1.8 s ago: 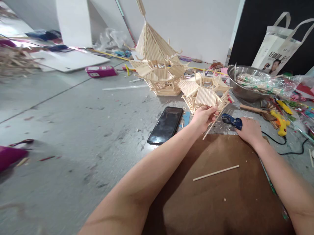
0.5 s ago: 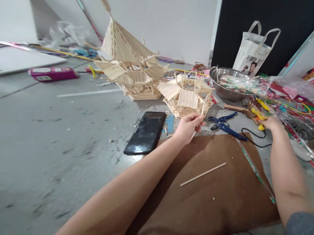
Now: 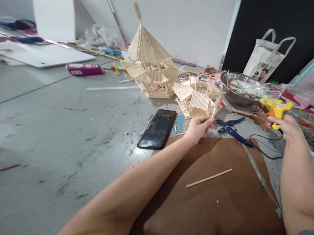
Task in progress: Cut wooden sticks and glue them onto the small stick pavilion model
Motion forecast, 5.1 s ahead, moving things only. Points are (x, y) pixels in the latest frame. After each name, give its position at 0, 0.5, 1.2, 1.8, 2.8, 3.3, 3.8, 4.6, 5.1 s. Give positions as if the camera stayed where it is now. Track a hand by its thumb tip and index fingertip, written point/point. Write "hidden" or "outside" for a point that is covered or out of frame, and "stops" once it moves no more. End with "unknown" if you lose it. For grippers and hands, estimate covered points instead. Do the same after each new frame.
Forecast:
yellow hot glue gun: (276, 109) (245, 98) (239, 109) (239, 109) (233, 107) (235, 106) (235, 106) (234, 106) (229, 107)
long wooden stick: (212, 119) (210, 118) (210, 117) (210, 117) (208, 124) stops
left hand: (215, 118)/(214, 122) (212, 115)/(212, 118) (212, 117)/(213, 118) (212, 116)/(214, 118) (209, 113)/(209, 117) (211, 113)/(210, 117) (212, 111)/(208, 116) (214, 116)/(210, 121) (213, 117)/(210, 122)
right hand: (267, 118)/(270, 117) (241, 109)/(240, 106) (235, 114)/(236, 118) (234, 114)/(236, 119) (228, 113)/(230, 117) (230, 112)/(232, 116) (231, 111)/(232, 115) (229, 112)/(232, 116) (225, 113)/(229, 118)

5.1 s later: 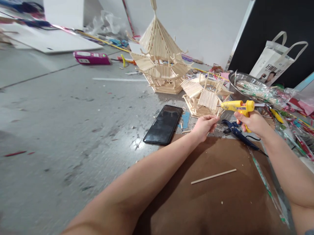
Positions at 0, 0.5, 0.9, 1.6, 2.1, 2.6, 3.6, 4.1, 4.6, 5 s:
yellow hot glue gun: (240, 108) (240, 108) (240, 106) (244, 107) (241, 106) (241, 105) (240, 105) (241, 105) (245, 106) (246, 106)
left hand: (221, 117)/(217, 121) (221, 117)/(217, 121) (221, 117)/(217, 121) (219, 110)/(216, 115) stops
right hand: (234, 114)/(236, 119) (234, 115)/(236, 118) (233, 113)/(236, 118) (237, 112)/(238, 118) (235, 112)/(236, 118) (235, 112)/(236, 118) (234, 112)/(235, 118) (235, 112)/(236, 117) (238, 109)/(238, 114) (240, 111)/(239, 114)

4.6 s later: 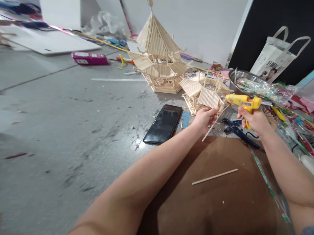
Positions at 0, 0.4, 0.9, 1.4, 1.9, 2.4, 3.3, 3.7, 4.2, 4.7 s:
yellow hot glue gun: (246, 104) (247, 105) (253, 108) (264, 114) (261, 116) (268, 120) (270, 122) (272, 124) stops
long wooden stick: (214, 123) (215, 123) (216, 124) (222, 124) (223, 126) (223, 123) stops
left hand: (219, 109)/(213, 113) (220, 110)/(214, 114) (217, 117)/(216, 118) (211, 131)/(207, 130) (208, 129)/(205, 129) (205, 128)/(202, 129) (204, 129)/(202, 128) (215, 133)/(211, 132) (216, 134)/(212, 133) (217, 131)/(214, 132)
right hand: (239, 108)/(238, 113) (240, 109)/(239, 113) (246, 111)/(245, 113) (259, 115)/(250, 119) (258, 115)/(256, 118) (269, 117)/(266, 119) (271, 120)/(270, 126) (250, 120)/(245, 117) (239, 120)/(238, 120) (239, 119)/(237, 119)

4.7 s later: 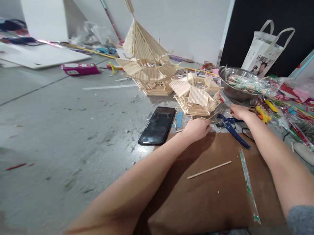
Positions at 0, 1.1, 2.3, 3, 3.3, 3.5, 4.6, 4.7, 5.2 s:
short wooden stick piece: (232, 111) (210, 107) (209, 106) (222, 124) (216, 130) (216, 128) (212, 128) stops
thin wooden stick piece: hidden hidden hidden (198, 124) (198, 124) (198, 124) (211, 118) (215, 119) (212, 111)
left hand: (210, 127)/(207, 129) (213, 110)/(214, 116) (211, 110)/(213, 115) (185, 123)/(190, 125) (181, 122)/(185, 125) (184, 123)/(188, 125) (204, 122)/(204, 125) (210, 122)/(209, 126) (214, 113)/(211, 120)
right hand: (232, 115)/(230, 114) (209, 107)/(209, 111) (210, 106)/(212, 110) (224, 120)/(224, 121) (218, 130)/(215, 128) (219, 131)/(216, 132) (219, 124)/(218, 125) (219, 119)/(218, 119) (211, 106)/(213, 109)

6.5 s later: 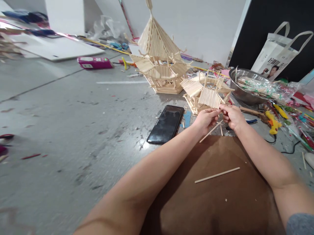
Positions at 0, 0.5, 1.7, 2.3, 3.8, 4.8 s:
blue ratchet cutter: (233, 129) (233, 129) (233, 129) (233, 129) (239, 129) (256, 112)
thin wooden stick piece: (219, 109) (219, 109) (219, 109) (219, 109) (224, 118) (225, 121)
left hand: (221, 111)/(219, 113) (221, 110)/(219, 114) (221, 110)/(218, 114) (220, 110)/(219, 112) (226, 120)/(223, 123) (233, 126)/(232, 129)
right hand: (219, 105)/(225, 110) (219, 105)/(224, 110) (219, 105)/(225, 110) (219, 105)/(225, 110) (241, 127)/(246, 128) (257, 123)/(255, 122)

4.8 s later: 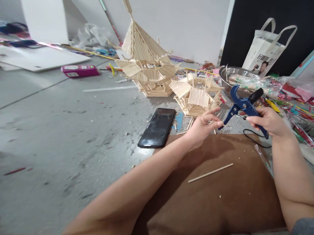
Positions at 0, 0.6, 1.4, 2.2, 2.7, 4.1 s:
blue ratchet cutter: (243, 108) (243, 106) (225, 116) (223, 117) (223, 118) (233, 113)
thin wooden stick piece: (214, 119) (220, 122) (213, 114) (212, 115) (212, 115) (214, 112)
left hand: (223, 124)/(222, 126) (222, 120)/(222, 124) (213, 111)/(212, 120) (215, 113)/(212, 122) (215, 113)/(212, 124) (213, 112)/(212, 119)
right hand: (246, 119)/(245, 118) (234, 117)/(230, 112) (228, 125)/(227, 112) (228, 126)/(226, 113) (228, 126)/(226, 113) (231, 118)/(240, 112)

